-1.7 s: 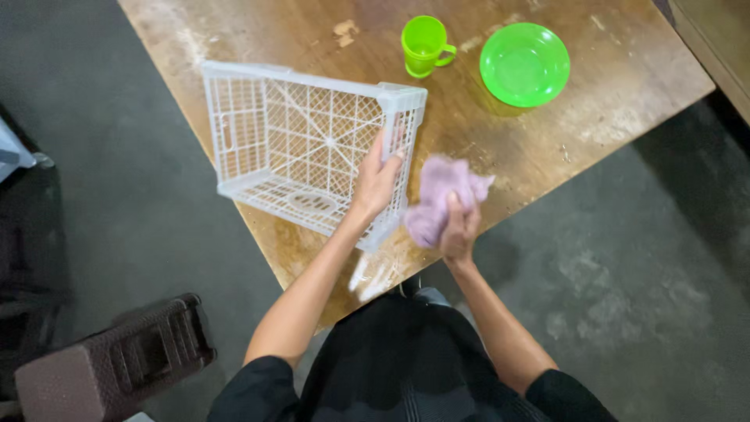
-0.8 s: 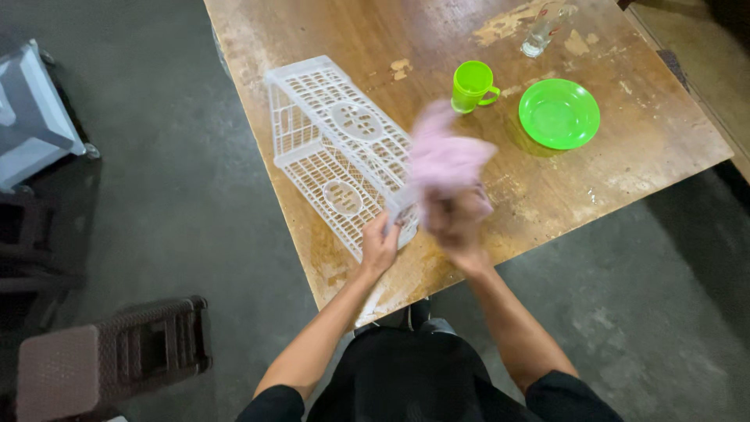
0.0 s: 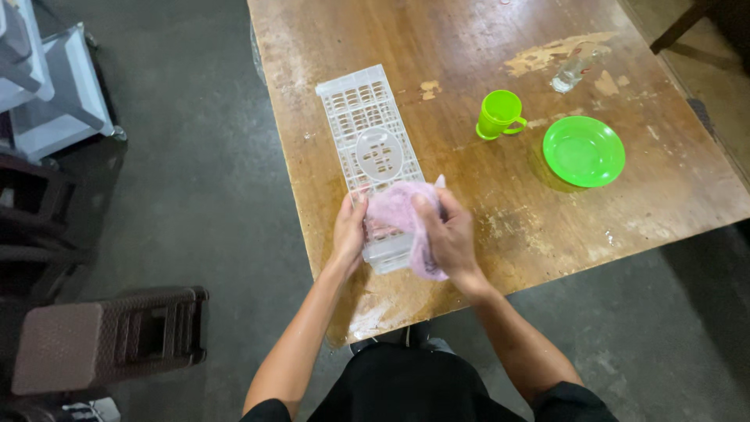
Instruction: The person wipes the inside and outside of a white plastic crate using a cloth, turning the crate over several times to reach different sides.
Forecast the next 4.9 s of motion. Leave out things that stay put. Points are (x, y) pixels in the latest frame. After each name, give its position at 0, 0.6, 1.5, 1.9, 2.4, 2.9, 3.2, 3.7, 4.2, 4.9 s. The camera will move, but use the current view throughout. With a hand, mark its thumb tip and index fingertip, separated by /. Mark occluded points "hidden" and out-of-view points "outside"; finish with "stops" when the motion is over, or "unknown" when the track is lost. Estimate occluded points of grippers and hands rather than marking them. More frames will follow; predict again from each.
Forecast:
white plastic crate: (375, 166) (378, 174) (383, 169) (389, 175) (395, 191) (390, 191) (388, 196) stops
pink cloth: (410, 218) (373, 178) (377, 122) (399, 96) (417, 109) (430, 118) (418, 120) (422, 116) (409, 103) (433, 219)
left hand: (364, 196)/(370, 185) (358, 199)/(367, 192) (364, 193)/(364, 196) (368, 194)/(368, 196) (372, 204)/(368, 193) (386, 136)/(372, 154) (382, 139)/(368, 155) (381, 139)/(367, 156) (376, 137)/(365, 152) (379, 137)/(376, 154)
right hand: (420, 202)/(414, 194) (371, 217)/(364, 199) (396, 127)/(395, 120) (392, 126)/(391, 119) (411, 111)/(421, 86) (425, 93)/(440, 87) (410, 116)/(414, 105) (421, 89)/(425, 92) (392, 90)/(406, 89) (427, 230)/(433, 208)

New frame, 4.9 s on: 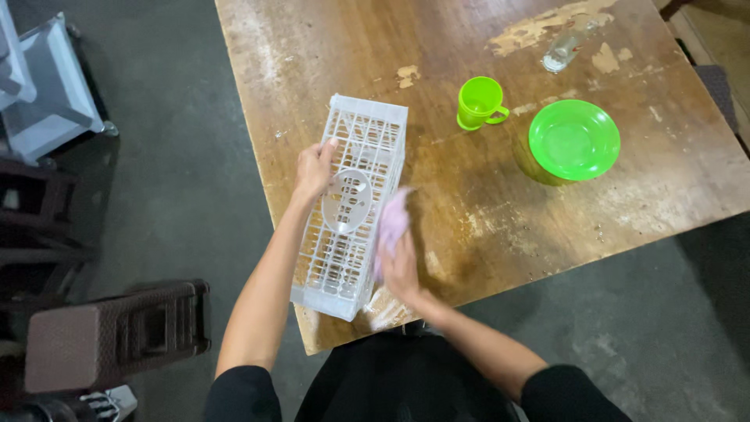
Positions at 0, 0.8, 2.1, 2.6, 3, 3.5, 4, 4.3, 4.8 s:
white plastic crate: (350, 207) (349, 211) (356, 165) (358, 164) (374, 176) (384, 169) (379, 165) stops
pink cloth: (393, 227) (414, 181) (391, 166) (373, 125) (380, 71) (433, 67) (439, 76) (445, 91) (436, 108)
left hand: (333, 141)/(334, 158) (337, 142)/(340, 158) (297, 221)/(320, 195) (317, 184)/(339, 195) (327, 186)/(344, 196) (333, 143)/(337, 118) (359, 110)/(367, 113) (354, 107)/(360, 108) (347, 113)/(354, 113)
right hand: (386, 240)/(394, 215) (404, 197)/(405, 187) (404, 205)/(416, 165) (394, 130)/(388, 116) (371, 83)/(371, 45) (363, 75)/(381, 50) (394, 78)/(405, 60) (421, 78)/(444, 62) (432, 113)/(432, 95)

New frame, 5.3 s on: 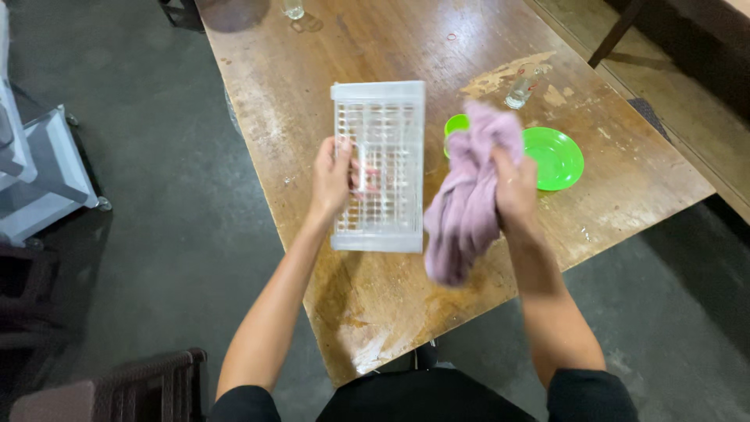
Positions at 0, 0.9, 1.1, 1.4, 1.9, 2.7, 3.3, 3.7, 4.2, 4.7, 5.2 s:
white plastic crate: (377, 166) (369, 178) (364, 183) (356, 182) (362, 177) (364, 190) (359, 198) (359, 196) (356, 191) (360, 196) (347, 201)
pink cloth: (469, 193) (369, 224) (378, 166) (393, 181) (405, 174) (353, 148) (367, 163) (402, 147) (393, 156) (396, 161) (444, 184)
left hand: (344, 141)/(353, 145) (334, 230)/(342, 232) (330, 235)/(340, 236) (322, 234)/(331, 233) (323, 235)/(331, 234) (341, 186)/(347, 190) (335, 190)/(342, 197) (338, 188)/(346, 193) (334, 186)/(367, 177) (341, 189)/(354, 185) (393, 235)/(393, 223)
right hand: (494, 147)/(483, 133) (369, 230)/(352, 218) (378, 161)/(370, 157) (375, 198)/(370, 172) (373, 203)/(378, 194) (357, 168)/(350, 143) (367, 192)/(363, 165) (404, 147)/(402, 149) (393, 159)/(397, 154) (396, 162)/(398, 159) (451, 172)/(445, 170)

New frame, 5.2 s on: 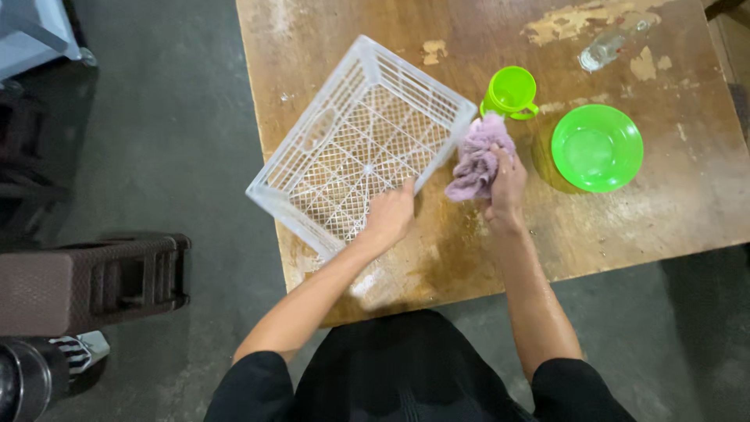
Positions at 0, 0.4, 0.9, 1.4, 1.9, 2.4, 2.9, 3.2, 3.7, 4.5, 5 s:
white plastic crate: (361, 148) (368, 166) (375, 165) (383, 176) (387, 177) (398, 176) (396, 173) (393, 174) (380, 177) stops
pink cloth: (480, 158) (428, 144) (411, 203) (421, 216) (314, 185) (329, 178) (362, 151) (373, 148) (355, 160) (424, 171) (375, 167)
left hand: (405, 200)/(408, 186) (376, 222)/(346, 191) (308, 222)/(295, 209) (311, 224)/(294, 210) (318, 227)/(300, 208) (322, 228)/(304, 206) (321, 225)/(306, 204) (322, 227)/(304, 206) (304, 220)/(286, 199) (306, 217)/(294, 196) (294, 204)/(294, 197)
right hand: (495, 146)/(487, 139) (429, 151)/(435, 134) (382, 225)/(387, 224) (409, 214)/(416, 207) (312, 172)/(313, 171) (331, 166)/(324, 162) (355, 151)/(382, 140) (371, 147)/(381, 140) (369, 172)/(359, 150) (414, 181)/(424, 167) (368, 181)/(377, 156)

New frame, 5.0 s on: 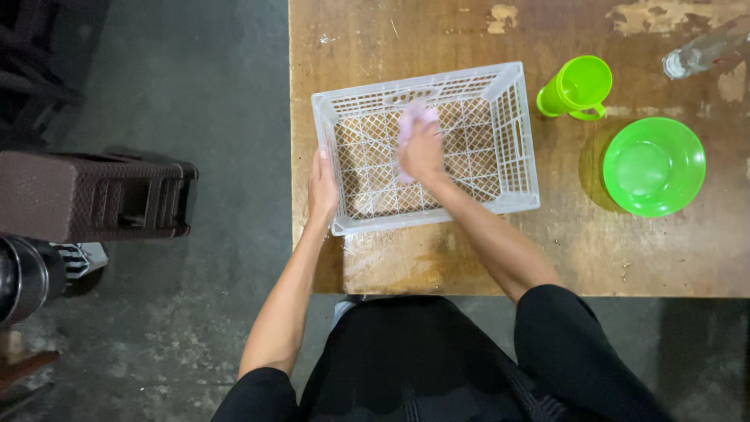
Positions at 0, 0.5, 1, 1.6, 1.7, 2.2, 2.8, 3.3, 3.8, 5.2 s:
white plastic crate: (425, 150) (437, 150) (434, 146) (428, 146) (427, 140) (434, 147) (446, 143) (445, 140) (432, 184) (453, 144)
pink cloth: (415, 131) (347, 159) (301, 104) (490, 49) (471, 50) (546, 122) (370, 205) (367, 214) (367, 202) (338, 142)
left hand: (324, 155)/(324, 146) (326, 149)/(333, 142) (338, 169)/(331, 141) (341, 165)/(333, 134) (341, 164)/(332, 131) (341, 165)/(334, 134) (352, 157)/(341, 136) (342, 143)/(344, 130) (344, 202)/(362, 182) (343, 103)/(347, 116)
right hand: (404, 145)/(419, 120) (346, 169)/(347, 143) (312, 118)/(297, 88) (496, 59)/(491, 37) (472, 71)/(500, 32) (544, 125)/(571, 113) (360, 234)/(387, 230) (356, 237)/(384, 225) (372, 222)/(381, 211) (331, 171)/(349, 146)

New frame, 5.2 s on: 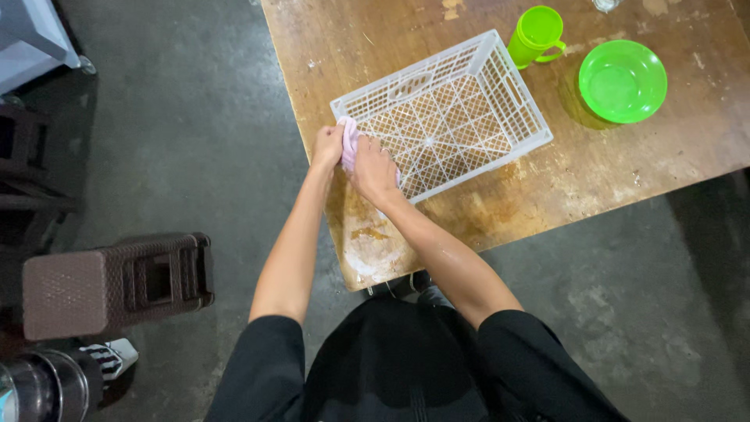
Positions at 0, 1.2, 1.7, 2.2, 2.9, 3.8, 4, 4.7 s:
white plastic crate: (441, 121) (406, 135) (460, 104) (452, 128) (464, 141) (447, 119) (438, 110) (369, 92)
pink cloth: (350, 143) (414, 195) (546, 49) (470, 78) (456, 120) (584, 68) (537, 67) (428, 101)
left hand: (340, 119)/(345, 132) (375, 195)/(354, 189) (412, 74)/(415, 76) (387, 42)/(402, 101) (379, 44)/(409, 63) (401, 75)/(400, 95) (391, 60)/(391, 83) (279, 98)/(293, 112)
right hand: (352, 170)/(360, 144) (430, 212)/(421, 180) (565, 68)/(598, 20) (422, 118)/(429, 88) (411, 174)/(422, 144) (578, 76)/(588, 63) (507, 83)/(559, 51) (418, 120)/(434, 91)

